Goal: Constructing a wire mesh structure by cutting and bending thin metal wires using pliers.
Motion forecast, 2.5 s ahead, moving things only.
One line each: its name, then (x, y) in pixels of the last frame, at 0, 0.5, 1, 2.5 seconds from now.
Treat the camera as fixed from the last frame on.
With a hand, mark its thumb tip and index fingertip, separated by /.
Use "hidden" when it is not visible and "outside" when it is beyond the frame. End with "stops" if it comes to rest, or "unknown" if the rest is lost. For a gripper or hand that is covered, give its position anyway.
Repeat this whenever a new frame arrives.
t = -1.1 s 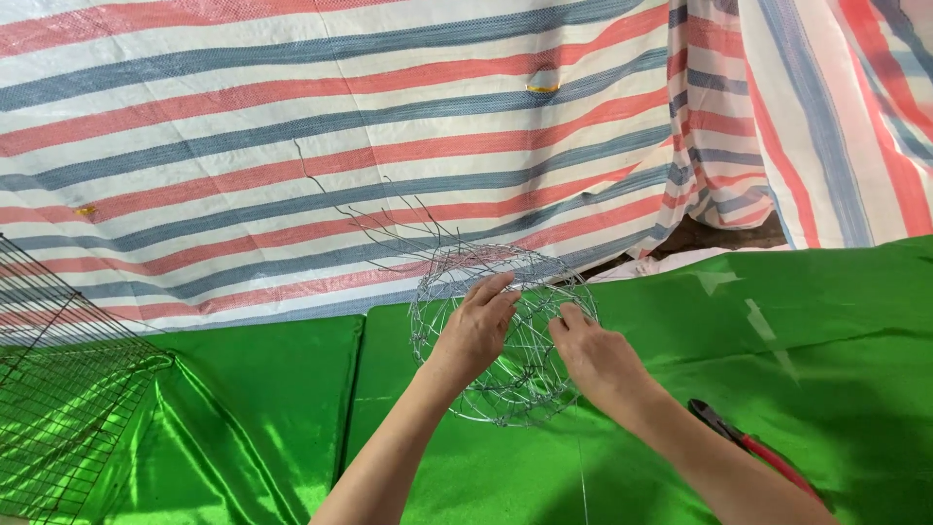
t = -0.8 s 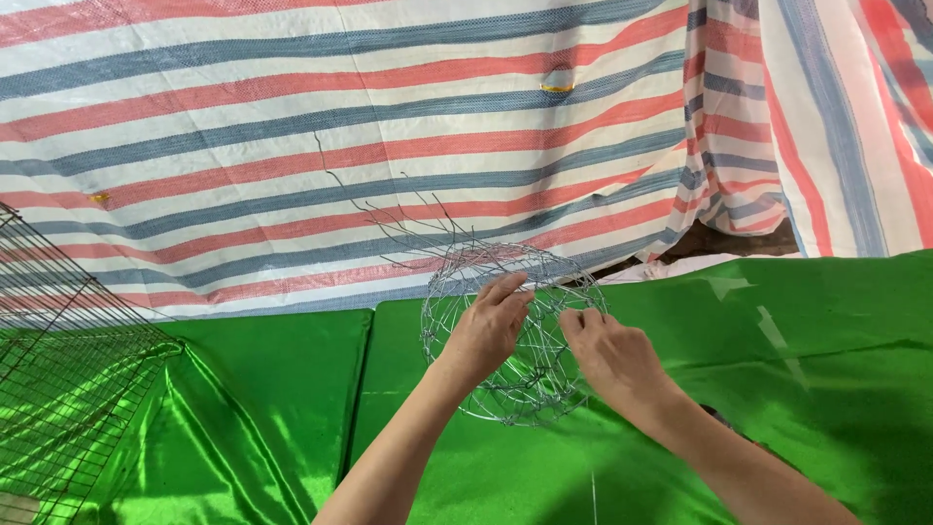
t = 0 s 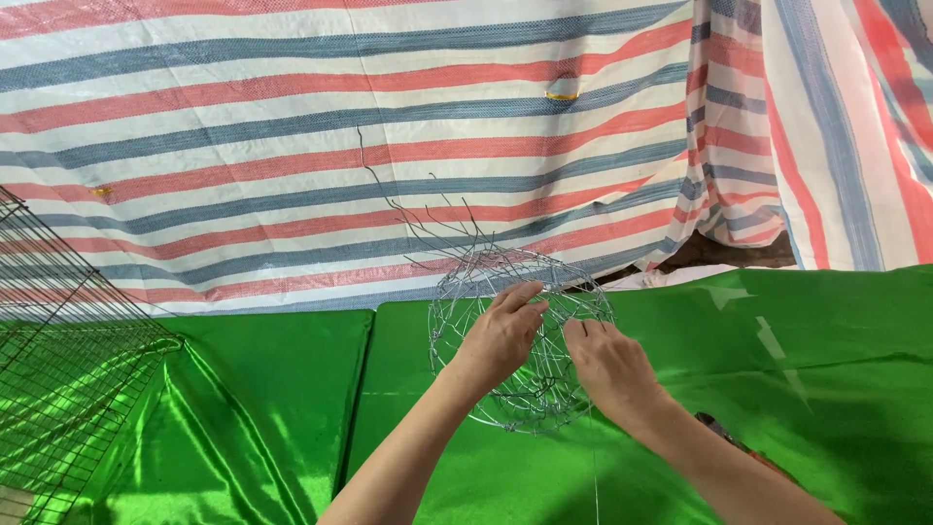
left hand: (539, 317)/(548, 306) (545, 323)/(543, 304) (549, 323)/(550, 313) (567, 428)/(522, 383)
right hand: (585, 341)/(580, 351) (576, 352)/(570, 332) (568, 337)/(579, 335) (521, 336)/(528, 323)

